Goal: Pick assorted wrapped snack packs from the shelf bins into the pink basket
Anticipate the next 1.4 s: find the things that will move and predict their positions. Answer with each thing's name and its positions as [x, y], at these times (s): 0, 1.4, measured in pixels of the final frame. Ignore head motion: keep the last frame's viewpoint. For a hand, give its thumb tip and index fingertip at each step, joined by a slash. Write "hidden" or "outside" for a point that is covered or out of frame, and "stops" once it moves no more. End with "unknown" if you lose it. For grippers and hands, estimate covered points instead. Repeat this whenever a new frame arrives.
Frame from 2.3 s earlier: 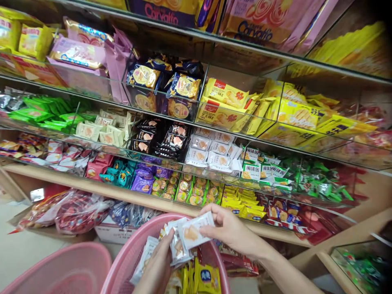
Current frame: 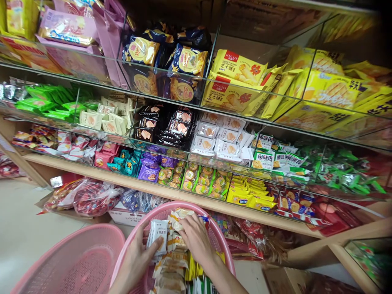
left hand: [164, 234]/[155, 221] [161, 233]/[163, 225]

